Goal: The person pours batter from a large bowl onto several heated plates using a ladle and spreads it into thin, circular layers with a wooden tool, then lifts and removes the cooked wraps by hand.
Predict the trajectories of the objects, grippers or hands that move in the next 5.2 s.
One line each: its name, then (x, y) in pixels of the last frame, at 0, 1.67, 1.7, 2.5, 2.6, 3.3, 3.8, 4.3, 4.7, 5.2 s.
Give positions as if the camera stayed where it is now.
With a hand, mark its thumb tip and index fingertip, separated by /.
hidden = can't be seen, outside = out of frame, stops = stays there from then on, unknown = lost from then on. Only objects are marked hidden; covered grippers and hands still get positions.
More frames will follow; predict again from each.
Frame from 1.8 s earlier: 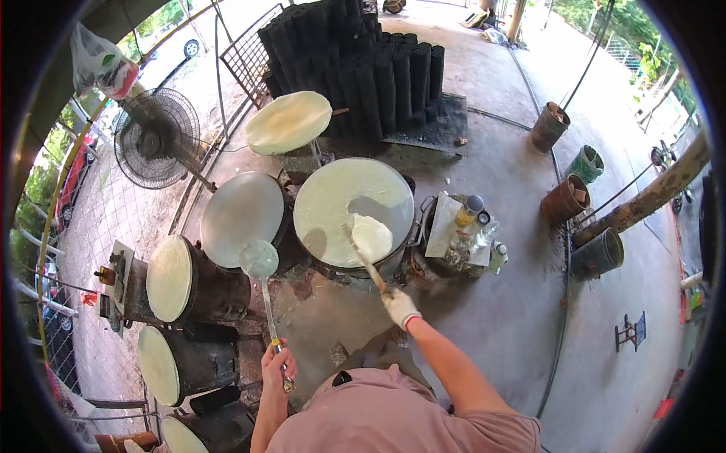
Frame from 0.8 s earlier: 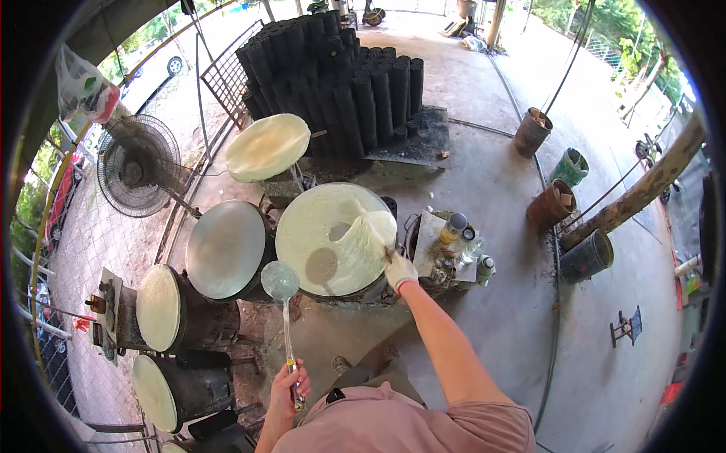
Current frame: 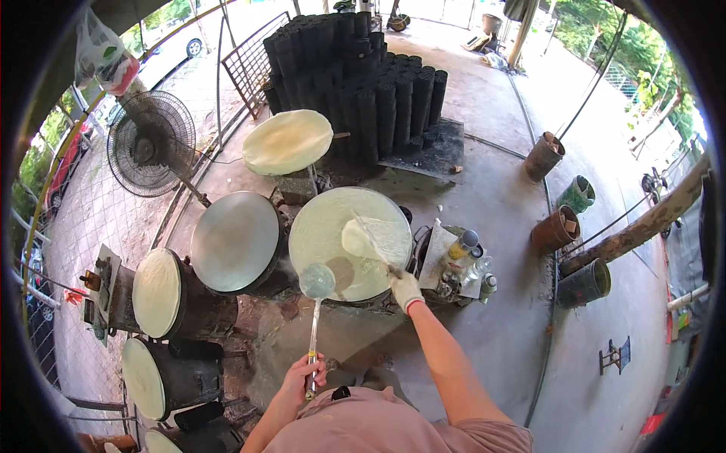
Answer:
long metal ladle with yellow grip: (315, 319) (235, 256) (229, 248) (223, 220) (219, 219) (202, 226) (191, 244) (172, 251) (172, 272) (184, 285)
long flat wooden batter spreader: (383, 258) (344, 268) (338, 266) (263, 242) (261, 250) (248, 242) (239, 238) (249, 227) (240, 226) (234, 251)
left hand: (317, 361)/(321, 357) (244, 307)/(248, 302) (237, 298)/(240, 293) (212, 250)/(212, 243) (205, 251)/(206, 243) (183, 262)/(186, 244) (175, 284)/(177, 266) (181, 287)/(179, 281) (187, 299)/(187, 296) (200, 316)/(198, 312)
right hand: (391, 273)/(390, 269) (348, 288)/(347, 278) (342, 284)/(341, 273) (260, 257)/(266, 251) (257, 265)/(264, 262) (248, 251)/(251, 248) (244, 249)/(245, 250) (252, 234)/(252, 230) (248, 225)/(249, 224) (249, 248)/(252, 251)

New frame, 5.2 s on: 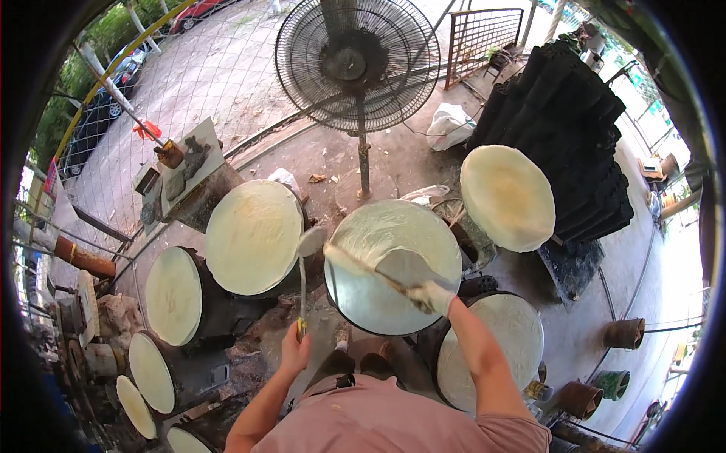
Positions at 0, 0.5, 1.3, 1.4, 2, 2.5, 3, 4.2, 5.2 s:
long metal ladle with yellow grip: (303, 279) (327, 323) (304, 322) (280, 317) (212, 332) (239, 348) (316, 362) (316, 344) (325, 329)
long flat wooden batter spreader: (388, 280) (396, 291) (383, 334) (338, 329) (363, 333) (355, 338) (418, 326) (423, 321) (403, 312)
left hand: (306, 333)/(304, 324) (312, 377)/(309, 363) (282, 373)/(280, 356) (266, 369)/(261, 354) (217, 382)/(220, 372) (240, 393)/(242, 389) (304, 412)/(311, 407) (297, 389)/(302, 385) (327, 364)/(321, 371)
right hand: (409, 295)/(407, 297) (414, 301)/(410, 298) (376, 355)/(375, 351) (337, 341)/(337, 338) (352, 335)/(353, 334) (354, 356)/(354, 357) (413, 350)/(415, 346) (415, 334)/(419, 326) (410, 335)/(409, 329)

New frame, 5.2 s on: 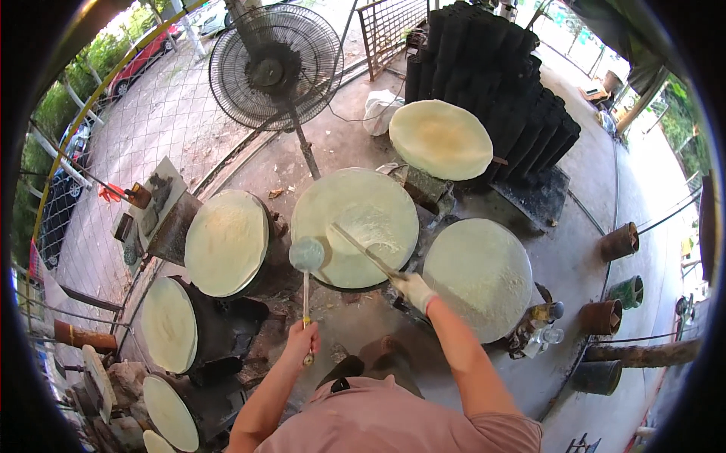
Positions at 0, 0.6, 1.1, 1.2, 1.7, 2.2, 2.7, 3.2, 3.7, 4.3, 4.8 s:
long metal ladle with yellow grip: (306, 289) (312, 278) (221, 344) (201, 355) (156, 392) (147, 398) (147, 385) (148, 338) (157, 327) (209, 295) (218, 279)
long flat wooden batter spreader: (379, 263) (399, 280) (310, 283) (263, 282) (175, 268) (171, 274) (168, 255) (261, 201) (244, 214) (416, 51) (426, 157)
thin round pale yellow wrap: (169, 324) (169, 324) (169, 324) (169, 324) (169, 324) (169, 323) (155, 302) (228, 241) (205, 234) (418, 109) (437, 134)
thin round pale yellow wrap: (227, 242) (227, 242) (227, 242) (227, 242) (227, 242) (227, 242) (227, 242) (225, 238) (222, 233) (423, 113) hidden
left hand: (317, 324)/(314, 333) (316, 325)/(318, 328) (240, 368)/(242, 371) (222, 375)/(224, 377) (171, 405)/(172, 404) (161, 409)/(162, 408) (160, 398)/(161, 400) (157, 357)/(158, 355) (168, 346)/(169, 347) (217, 313)/(217, 316) (226, 305)/(229, 303)
right hand: (392, 282)/(390, 278) (399, 294)/(400, 287) (315, 308)/(316, 305) (272, 306)/(274, 304) (178, 277)/(184, 271) (179, 286)/(183, 278) (170, 276)/(174, 272) (260, 217)/(270, 210) (234, 216)/(237, 211) (429, 64)/(430, 63) (438, 158)/(437, 159)

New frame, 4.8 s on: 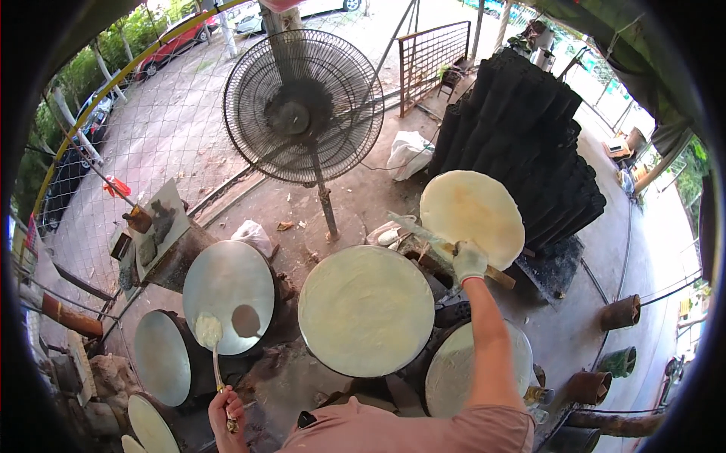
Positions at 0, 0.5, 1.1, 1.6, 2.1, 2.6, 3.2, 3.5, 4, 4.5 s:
long metal ladle with yellow grip: (216, 362) (210, 423) outside outside outside outside outside outside outside outside
long flat wooden batter spreader: (447, 247) (262, 369) outside outside outside outside outside outside outside outside
left hand: (224, 389)/(227, 388) (231, 439)/(238, 443) outside outside outside outside outside outside outside outside
right hand: (459, 251)/(458, 250) (290, 377)/(277, 362) (215, 421)/(218, 418) (201, 404)/(200, 399) (256, 389)/(258, 388) (235, 355)/(240, 355) (238, 366)/(243, 364) (253, 394)/(255, 393) outside outside

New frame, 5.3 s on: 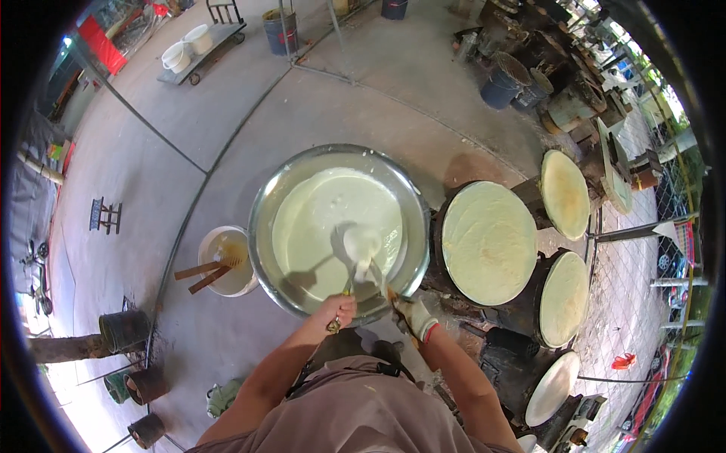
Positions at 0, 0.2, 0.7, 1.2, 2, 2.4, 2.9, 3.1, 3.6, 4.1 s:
long metal ladle with yellow grip: (352, 274) (373, 193) (446, 325) (516, 439) outside outside outside outside outside (538, 435)
long flat wooden batter spreader: (389, 294) (417, 245) (476, 336) outside outside outside outside outside outside outside
left hand: (354, 297)/(342, 304) (362, 256)/(361, 261) (420, 357)/(411, 360) (499, 447)/(497, 447) outside outside (523, 448)/(523, 449) (525, 441)/(528, 445) (539, 431)/(538, 440) (539, 418)/(543, 424)
right hand: (395, 303)/(391, 303) (426, 261)/(414, 247) (476, 355)/(475, 338) outside outside outside outside outside outside outside

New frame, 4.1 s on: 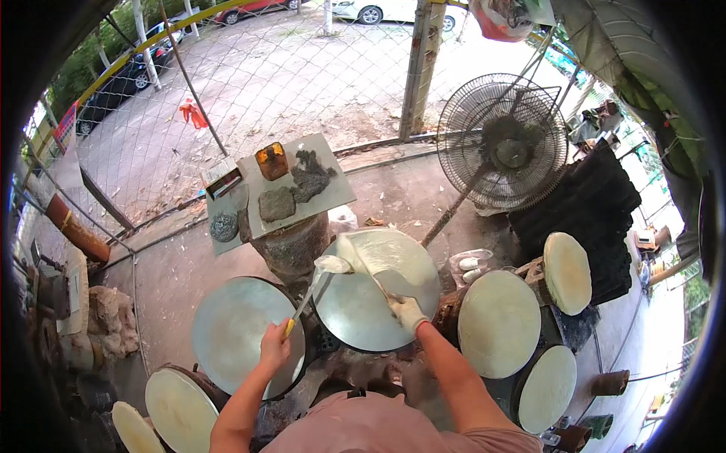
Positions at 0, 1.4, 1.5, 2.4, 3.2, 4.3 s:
long metal ladle with yellow grip: (309, 292) (347, 357) (349, 361) (334, 355) (238, 406) (364, 385)
long flat wooden batter spreader: (382, 289) (400, 285) (383, 311) (425, 340) (371, 358) (413, 354)
left hand: (285, 339)/(288, 320) (360, 407)/(353, 402) (363, 414)/(355, 409) (340, 408)/(332, 398) (266, 452)/(266, 443) (380, 438)/(376, 427)
right hand: (390, 301)/(387, 299) (409, 285)/(406, 286) (407, 306)/(402, 307) (426, 356)/(421, 352) (363, 366)/(365, 372) (428, 365)/(426, 360)

